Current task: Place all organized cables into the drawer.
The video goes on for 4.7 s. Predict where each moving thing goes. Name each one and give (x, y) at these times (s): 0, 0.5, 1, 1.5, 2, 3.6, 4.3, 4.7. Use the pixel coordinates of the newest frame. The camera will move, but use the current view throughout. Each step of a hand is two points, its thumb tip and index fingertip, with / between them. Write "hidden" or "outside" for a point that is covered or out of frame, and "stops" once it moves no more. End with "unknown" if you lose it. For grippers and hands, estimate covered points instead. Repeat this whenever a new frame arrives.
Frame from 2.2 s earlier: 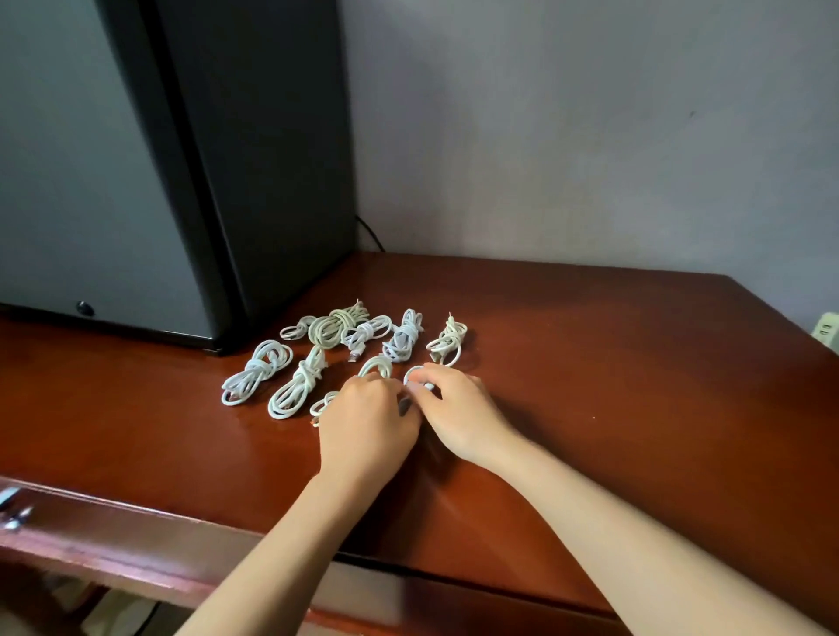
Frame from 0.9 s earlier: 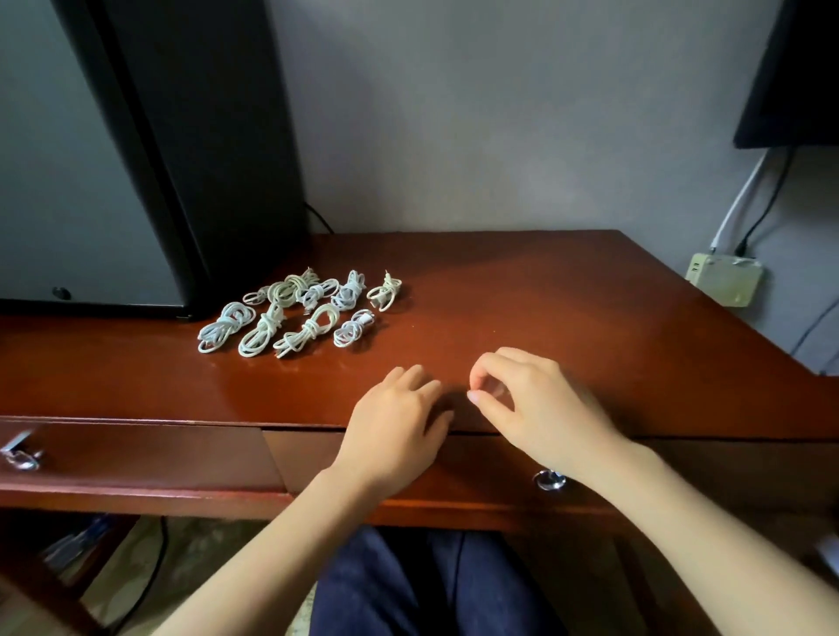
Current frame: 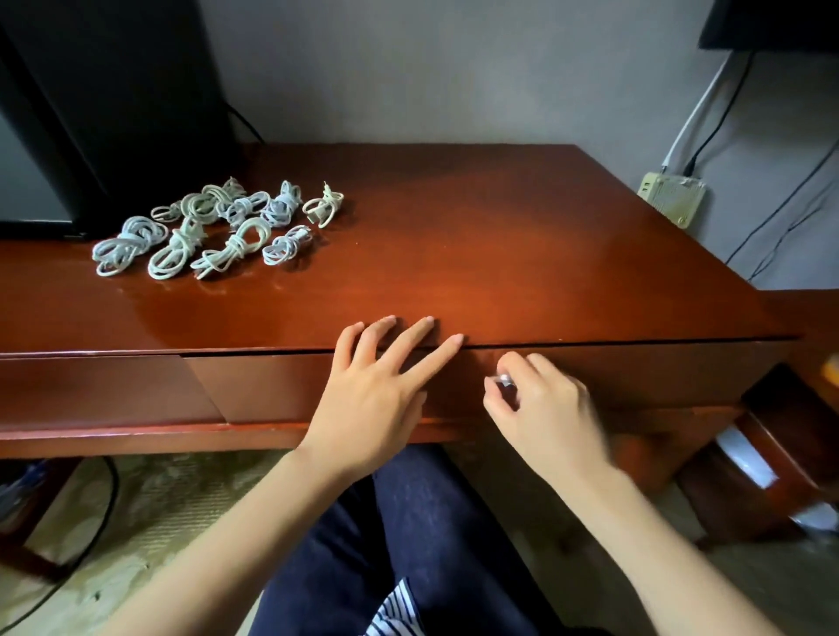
wooden drawer with ring pull: (498, 380) (493, 382) (505, 416) (499, 438) (482, 453) stops
slim off-white bundled cable: (233, 248) (233, 248) (233, 248) (233, 248) (233, 248) (278, 451) (279, 460) (279, 460)
short white bundled USB cable: (287, 245) (287, 245) (287, 245) (287, 245) (287, 245) (336, 438) (342, 456) (342, 456)
left hand: (413, 392)/(447, 332) (403, 406)/(451, 336) (403, 457)/(402, 431) (367, 483)/(391, 461) (297, 396)/(330, 378) (294, 420)/(293, 376) (190, 272)/(196, 283) (138, 243)/(124, 242)
right hand: (492, 384)/(504, 380) (523, 410)/(527, 420) (447, 444)/(446, 402) (461, 446)/(462, 437) (332, 364)/(346, 361) (317, 396)/(322, 412) (285, 337)/(272, 339) (244, 238)/(170, 215)

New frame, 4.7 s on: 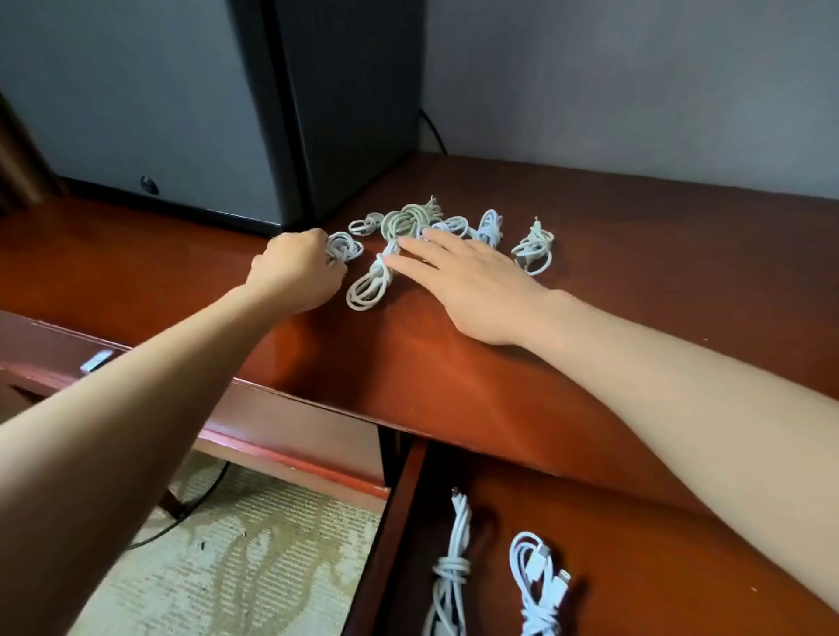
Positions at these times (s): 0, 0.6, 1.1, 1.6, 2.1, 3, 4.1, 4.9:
thick grey-white bundled cable: (338, 249) (343, 290) (494, 429) (630, 623) outside (581, 599) stops
ivory bundled cable: (372, 279) (409, 317) (578, 439) outside outside outside stops
bluish-white bundled cable: (486, 229) (486, 229) (486, 229) (486, 229) (486, 229) (492, 223) outside outside
loosely looped cream cable: (532, 249) (532, 249) (532, 249) (532, 249) (532, 249) (521, 258) outside outside
left hand: (336, 259)/(322, 253) (356, 288)/(327, 299) (532, 424)/(488, 414) outside/(627, 616) (627, 625)/(569, 620) (501, 226)/(503, 207) outside (821, 495)/(795, 474)
right hand: (451, 278)/(383, 241) (427, 285)/(397, 286) (614, 406)/(575, 411) (753, 581)/(764, 612) (683, 632)/outside (542, 247)/(504, 230) outside outside/(816, 611)

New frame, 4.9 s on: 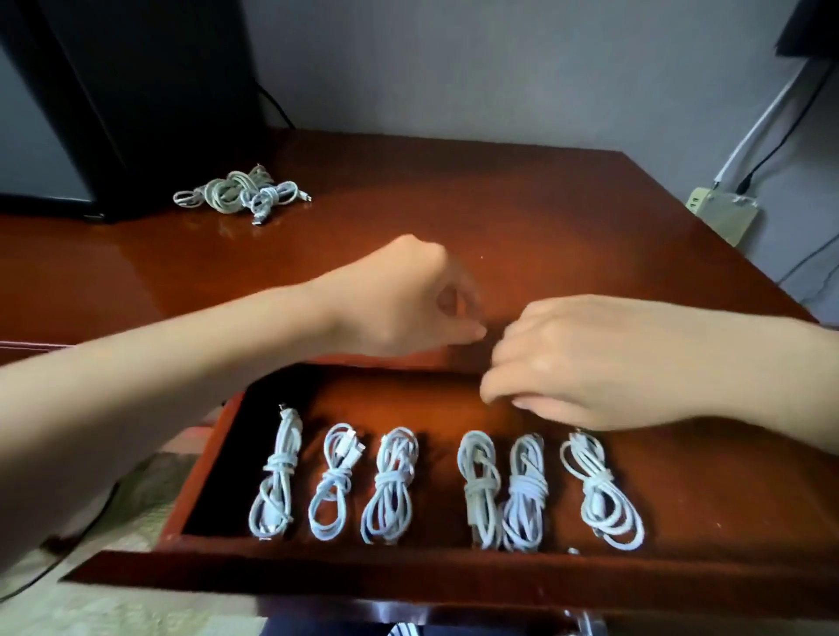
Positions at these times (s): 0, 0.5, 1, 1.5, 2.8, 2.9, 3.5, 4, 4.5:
large beige bundled cable: (236, 190) (236, 190) (241, 188) (264, 220) (698, 503) (694, 510) (659, 484) hidden hidden
pale lavender bundled cable: (273, 198) (273, 198) (254, 206) (287, 222) (766, 514) (763, 525) (721, 495) hidden hidden
tiny white coiled cable: (189, 198) (189, 198) (189, 198) (189, 198) (189, 198) (189, 198) (189, 198) (199, 191) (225, 206)
left hand: (486, 326)/(483, 320) (222, 213)/(212, 182) (234, 193)/(226, 158) (273, 237)/(272, 191) (718, 525)/(670, 476) (714, 522)/(663, 472) (374, 259)/(375, 252) (233, 221)/(206, 179) (220, 206)/(209, 200)
right hand: (515, 397)/(502, 406) (292, 227)/(284, 223) (234, 212)/(238, 181) (295, 227)/(288, 215) (697, 487)/(708, 468) (691, 489)/(703, 470) (501, 347)/(540, 347) (268, 252)/(289, 262) (271, 231)/(278, 234)

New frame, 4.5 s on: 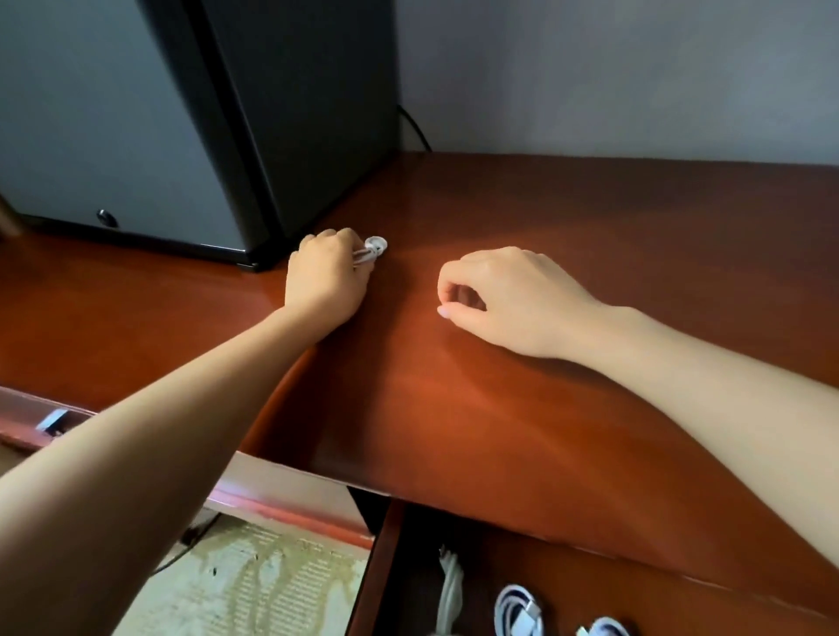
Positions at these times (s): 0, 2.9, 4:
wooden drawer with ring pull: (590, 594) outside (811, 620)
left hand: (368, 255)/(356, 246) outside/(745, 493) (709, 599)/(764, 456)
right hand: (436, 303)/(444, 307) outside outside/(801, 437)

